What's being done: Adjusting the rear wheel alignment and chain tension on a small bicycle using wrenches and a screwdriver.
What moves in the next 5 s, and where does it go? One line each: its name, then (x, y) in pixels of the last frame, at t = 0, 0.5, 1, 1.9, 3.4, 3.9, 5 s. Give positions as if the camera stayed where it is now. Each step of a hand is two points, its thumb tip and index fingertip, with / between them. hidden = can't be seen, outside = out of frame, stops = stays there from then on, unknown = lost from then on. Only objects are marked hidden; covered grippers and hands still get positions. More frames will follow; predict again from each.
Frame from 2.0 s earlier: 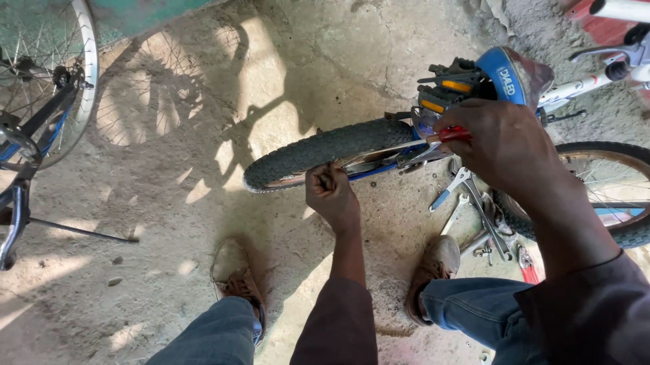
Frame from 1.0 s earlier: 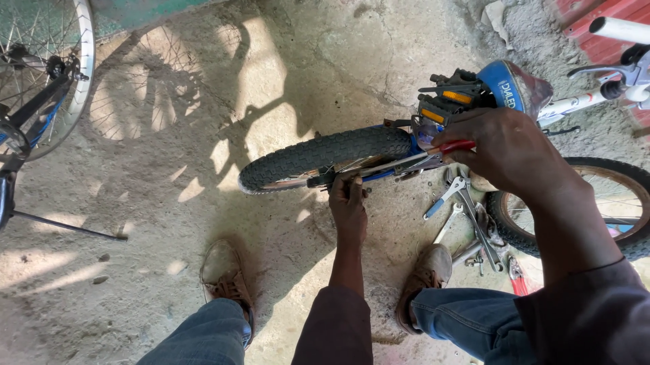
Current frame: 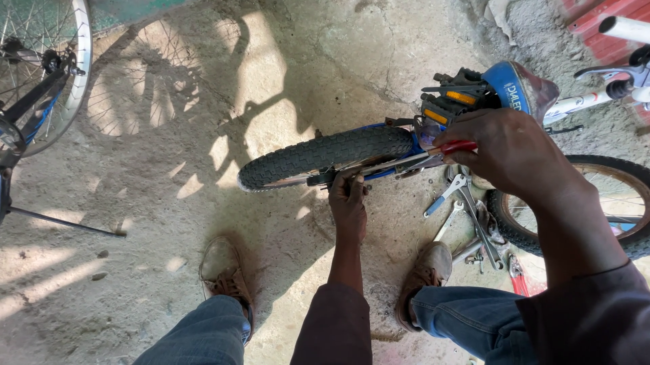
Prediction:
small blue and white bicycle: (432, 135) (431, 136) (430, 137) (428, 140) (418, 142) (418, 141) (459, 129)
red-handled screwdriver: (418, 156) (418, 157) (414, 156) (410, 162) (389, 163) (387, 166) (374, 158)
left hand: (362, 179)/(360, 171) (362, 179)/(359, 170) (351, 177)/(353, 170) (345, 181)/(349, 181) (338, 182)/(343, 178) (338, 180)/(342, 183) (324, 176)/(333, 185)
right hand: (451, 159)/(440, 144) (449, 161)/(438, 145) (442, 159)/(431, 144) (436, 167)/(426, 159) (415, 166)/(414, 158) (412, 167)/(411, 158) (399, 158)/(391, 143)

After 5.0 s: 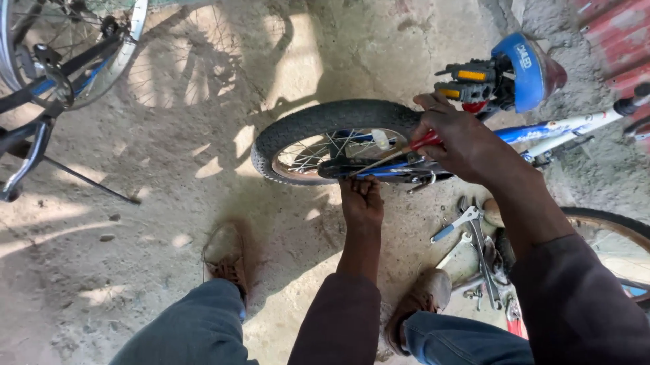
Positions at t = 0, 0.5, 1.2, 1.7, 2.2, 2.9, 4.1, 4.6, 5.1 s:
small blue and white bicycle: (482, 140) (460, 137) (459, 139) (458, 139) (458, 139) (451, 140) (494, 161) (481, 153) (485, 155)
red-handled screwdriver: (398, 153) (402, 159) (401, 158) (399, 158) (399, 157) (400, 156) (413, 160) (401, 162) (410, 159)
left hand: (340, 174)/(347, 183) (347, 178)/(355, 182) (347, 176)/(357, 174) (348, 176)/(356, 172) (349, 176)/(357, 172) (357, 166)/(368, 161) (379, 98)/(354, 106) (378, 100)/(353, 108) (370, 100)/(352, 110)
right hand: (422, 156)/(416, 140) (435, 163)/(431, 152) (433, 165)/(415, 125) (428, 163)/(424, 149) (427, 163)/(427, 152) (423, 164)/(422, 151) (427, 164)/(426, 143) (410, 155)/(405, 143) (413, 148)/(419, 148)

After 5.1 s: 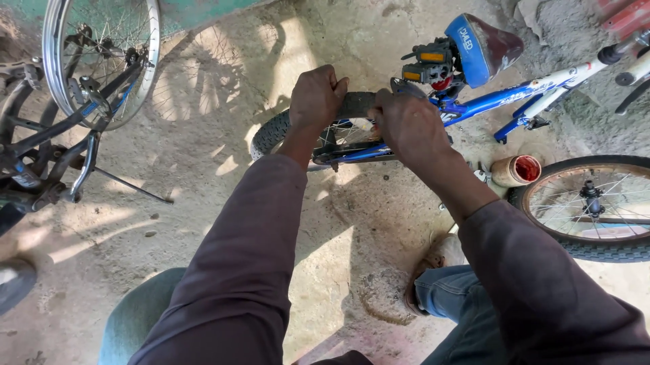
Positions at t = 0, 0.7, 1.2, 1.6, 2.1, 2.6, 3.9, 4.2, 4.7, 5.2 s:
red-handled screwdriver: (374, 124) (372, 126) (369, 129) (375, 127) (374, 129) (359, 129) (352, 113) (352, 116) (353, 125) (352, 125)
left hand: (345, 82)/(330, 93) (343, 84)/(332, 96) (348, 82)/(335, 98) (347, 85)/(331, 101) (340, 84)/(329, 101) (343, 86)/(329, 104) (359, 132)/(339, 124) (358, 134)/(341, 120) (360, 136)/(340, 120) (362, 137)/(337, 124)
right hand: (374, 114)/(381, 114) (370, 131)/(368, 123) (371, 121)/(374, 119) (377, 138)/(369, 128) (371, 126)/(378, 121) (362, 135)/(360, 134) (355, 122)/(362, 109) (354, 121)/(356, 112) (353, 118)/(365, 106) (349, 117)/(356, 106)

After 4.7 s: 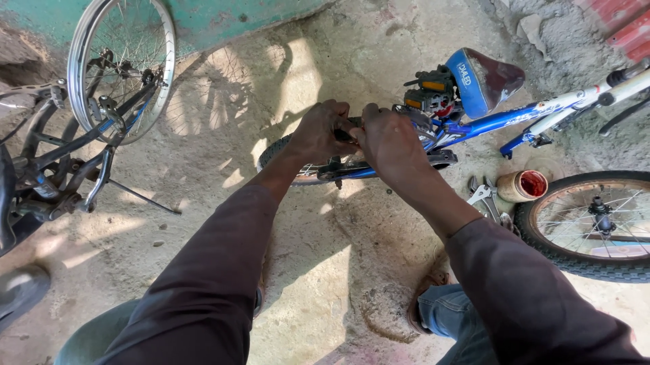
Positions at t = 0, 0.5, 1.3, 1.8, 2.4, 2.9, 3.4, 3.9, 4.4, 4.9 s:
red-handled screwdriver: (355, 142) (353, 142) (364, 145) (356, 143) (362, 144) (367, 144) (368, 145) (364, 142) (371, 140) (372, 142)
left hand: (362, 153)/(343, 137) (364, 154)/(340, 141) (364, 156)/(358, 149) (365, 154)/(353, 144) (374, 146)/(355, 140) (374, 155)/(359, 151) (380, 151)/(361, 143) (374, 146)/(354, 145) (375, 151)/(362, 143) (375, 152)/(363, 145)
right hand: (355, 135)/(368, 124) (350, 136)/(357, 125) (377, 133)/(379, 124) (360, 126)/(372, 133) (369, 128)/(370, 103) (380, 137)/(376, 131) (377, 137)/(378, 120) (359, 135)/(368, 125) (373, 134)/(372, 125) (370, 143)/(375, 128)

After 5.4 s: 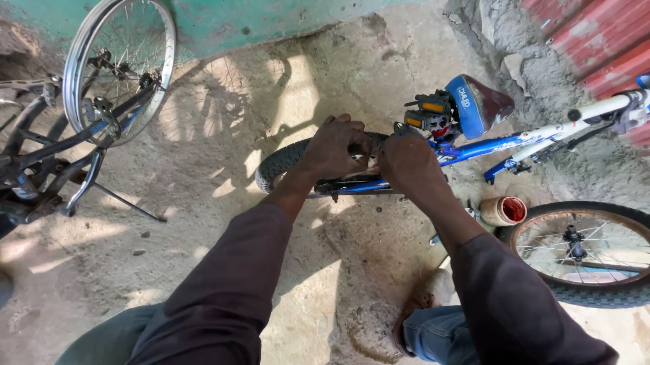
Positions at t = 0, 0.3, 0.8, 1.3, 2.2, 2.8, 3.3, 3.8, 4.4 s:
small blue and white bicycle: (445, 154) (443, 155) (441, 154) (436, 154) (452, 147) (439, 142) (398, 148) (392, 154) (391, 152)
red-handled screwdriver: (374, 159) (373, 157) (372, 152) (371, 147) (511, 182) (471, 178) (456, 163) (448, 161) (444, 161)
left hand: (374, 157)/(366, 158) (363, 143)/(364, 148) (368, 140)/(359, 145) (361, 134)/(364, 141) (362, 143)/(351, 114) (362, 129)/(344, 112) (313, 134)/(293, 132) (309, 142)/(299, 128) (342, 179)/(332, 173)
right hand: (376, 152)/(388, 156) (376, 158)/(384, 154) (372, 151)/(384, 152) (372, 153)/(378, 144) (487, 183)/(472, 186) (451, 181)/(439, 187) (441, 168)/(434, 186) (437, 174)/(435, 191) (433, 169)/(429, 186)

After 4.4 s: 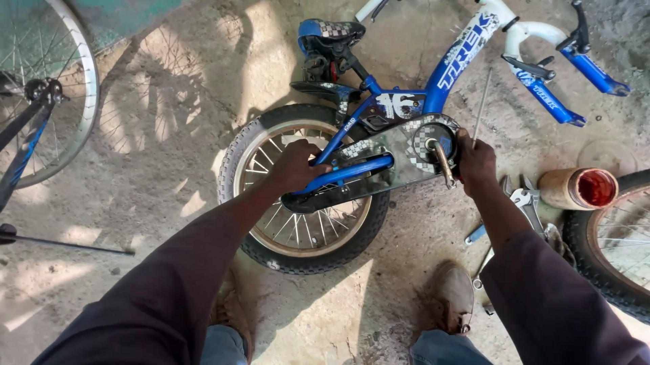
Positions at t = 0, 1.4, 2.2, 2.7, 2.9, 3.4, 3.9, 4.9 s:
small blue and white bicycle: (398, 117) (396, 119) (392, 118) (391, 119) (392, 119) (391, 120) (392, 119) (352, 140)
red-handled screwdriver: (479, 117) (474, 119) (461, 118) (463, 120) (463, 119) (464, 120) (465, 122) (427, 173)
left hand: (330, 167)/(319, 158) (333, 167)/(316, 158) (328, 168)/(316, 160) (329, 163)/(316, 156) (328, 165)/(316, 158) (329, 164)/(316, 158) (329, 166)/(317, 158) (313, 135)/(316, 116)
right hand: (463, 130)/(458, 154) (456, 135)/(455, 146) (446, 144)/(451, 151) (444, 144)/(449, 155) (446, 143)/(450, 154) (444, 144)/(449, 156) (449, 142)/(453, 152) (478, 200)/(472, 176)

